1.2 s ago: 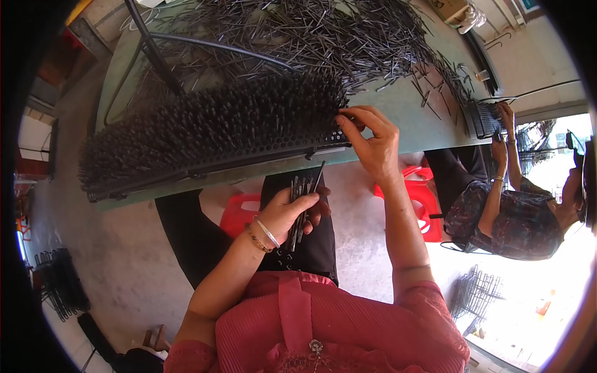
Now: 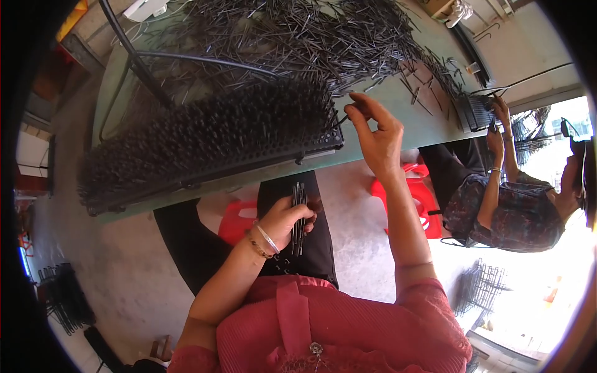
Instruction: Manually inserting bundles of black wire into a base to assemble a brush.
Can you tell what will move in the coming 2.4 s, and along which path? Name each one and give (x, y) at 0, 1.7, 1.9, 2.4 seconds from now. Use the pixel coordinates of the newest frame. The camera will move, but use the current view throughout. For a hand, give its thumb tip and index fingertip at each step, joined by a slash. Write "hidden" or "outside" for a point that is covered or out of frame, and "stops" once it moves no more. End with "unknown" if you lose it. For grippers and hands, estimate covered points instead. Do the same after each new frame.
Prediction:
single black wire: hidden (350, 120) (345, 122) (337, 127)
right hand: (351, 110)/(355, 96) (370, 115)/(366, 109) (362, 111)/(362, 105) (347, 122)/(350, 117)

